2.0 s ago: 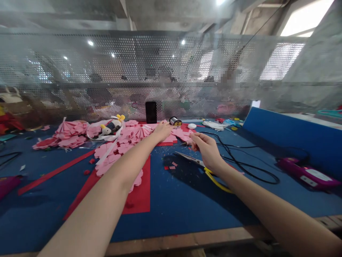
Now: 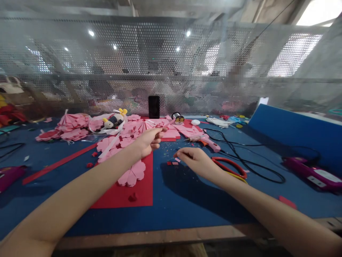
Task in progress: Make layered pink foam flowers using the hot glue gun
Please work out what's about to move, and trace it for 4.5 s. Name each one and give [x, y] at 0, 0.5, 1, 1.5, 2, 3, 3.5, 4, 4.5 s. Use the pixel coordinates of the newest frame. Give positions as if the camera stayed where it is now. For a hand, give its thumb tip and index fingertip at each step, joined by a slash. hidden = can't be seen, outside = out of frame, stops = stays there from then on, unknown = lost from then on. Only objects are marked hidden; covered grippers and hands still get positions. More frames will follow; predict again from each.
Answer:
clear nylon thread: [169, 142] [175, 136] [180, 156] [178, 171] [171, 162] [173, 155] [175, 157] [184, 145] [174, 146]
left hand: [163, 129]/[167, 131] [158, 141]/[158, 145] [168, 166]/[174, 171] [171, 191]/[178, 198] [170, 143]/[175, 147] [172, 157]/[173, 164] [162, 157]/[161, 167] [164, 165]/[167, 173] [167, 161]/[168, 154]
right hand: [177, 155]/[174, 157] [195, 133]/[198, 141] [182, 141]/[181, 149] [177, 149]/[178, 158] [169, 170]/[171, 182] [174, 152]/[175, 150] [185, 155]/[190, 163] [203, 121]/[204, 124] [183, 142]/[189, 140]

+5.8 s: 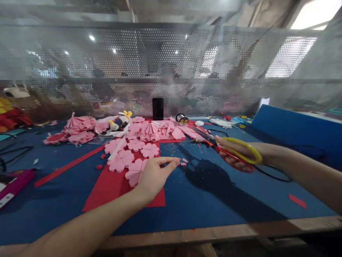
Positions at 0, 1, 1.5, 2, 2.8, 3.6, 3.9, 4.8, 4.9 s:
scissors with red and yellow handles: hidden [209, 142] [225, 167] [244, 170] stops
clear nylon thread: [180, 160] [181, 162] [184, 166] [181, 167] [183, 155] [183, 158] [180, 146] [184, 147] [187, 145]
left hand: [180, 161]/[181, 160] [180, 162]/[183, 161] [184, 166]/[185, 167] [187, 172]/[188, 180] [173, 169]/[175, 169] [175, 162]/[171, 166] [166, 149]/[161, 157] [168, 152]/[168, 156] [167, 150]/[168, 154]

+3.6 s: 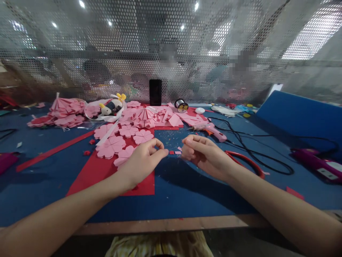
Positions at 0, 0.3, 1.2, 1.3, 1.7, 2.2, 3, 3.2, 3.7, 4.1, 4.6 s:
clear nylon thread: [176, 146] [174, 133] [179, 134] [182, 131] [178, 126] [169, 118] [174, 121] [205, 126] [201, 130] [197, 138] [199, 134]
left hand: [167, 150]/[162, 154] [158, 136]/[151, 144] [161, 139]/[161, 143] [160, 137]/[161, 141] [150, 129]/[150, 133] [131, 115]/[130, 116] unknown
right hand: [185, 140]/[185, 145] [194, 127]/[195, 132] [198, 127]/[203, 132] [202, 125]/[206, 128] [205, 122]/[210, 126] [206, 121]/[211, 125] [207, 123]/[211, 127] [205, 125]/[207, 129] [201, 130]/[203, 134] [197, 141]/[199, 145] [199, 134]/[200, 140]

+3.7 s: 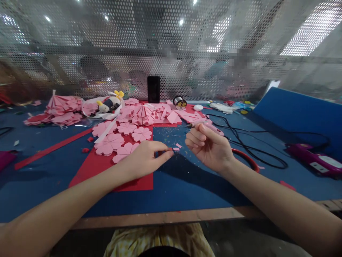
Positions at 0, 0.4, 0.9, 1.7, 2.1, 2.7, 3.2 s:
clear nylon thread: [199, 126] [194, 133] [196, 130] [175, 144] [174, 147] stops
left hand: [173, 153]/[173, 158] [182, 159]/[180, 153] [178, 152]/[179, 155] [175, 145]/[174, 142] [174, 145]/[174, 142] [175, 145]/[174, 143] [174, 145]/[174, 145]
right hand: [199, 126]/[200, 129] [194, 136]/[196, 140] [196, 129]/[197, 136] [178, 144]/[178, 149] [173, 153]/[180, 161] [170, 160]/[178, 166] [170, 159]/[177, 165]

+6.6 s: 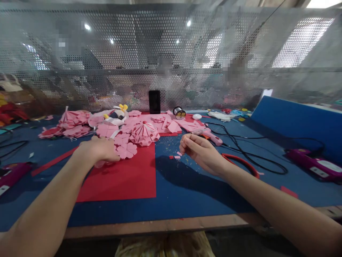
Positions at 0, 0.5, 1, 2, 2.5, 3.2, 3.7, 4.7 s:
clear nylon thread: [183, 141] [182, 141] [183, 140] [181, 141] [181, 142] [182, 142] [173, 146] [171, 152]
pleated pink umbrella ornament: [144, 133] [146, 132] [146, 129] [151, 127] [148, 128] [144, 130] stops
left hand: [118, 157]/[115, 151] [150, 143]/[140, 126] [146, 139]/[137, 121] [153, 133]/[148, 118] [148, 134]/[147, 120] [141, 149]/[134, 138] [168, 144]/[171, 136] [173, 152]/[171, 157]
right hand: [184, 139]/[186, 145] [184, 140]/[184, 145] [184, 139]/[185, 145] [182, 141]/[182, 147] [182, 142]/[181, 148] [182, 141]/[181, 147] [176, 151]/[173, 154] [174, 149]/[175, 155]

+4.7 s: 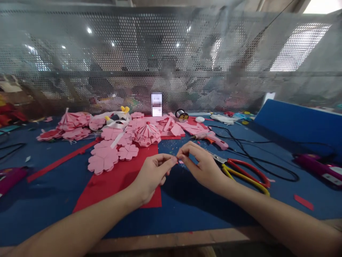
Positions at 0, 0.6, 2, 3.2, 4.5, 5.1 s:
pink hot glue gun: [213, 138] [213, 138] [213, 138] [213, 138] [197, 135] [195, 140]
clear nylon thread: [177, 158] [176, 159] [157, 151] [174, 161] [170, 159] [177, 164]
left hand: [179, 158]/[177, 163] [177, 158]/[175, 162] [159, 147]/[159, 150] [173, 162]/[172, 165] [170, 159]/[169, 163] [175, 172]/[177, 174]
right hand: [181, 155]/[181, 161] [183, 158]/[172, 146] [120, 249]/[127, 236] [177, 161]/[176, 163] [200, 144]/[204, 139] [200, 146]/[203, 142]

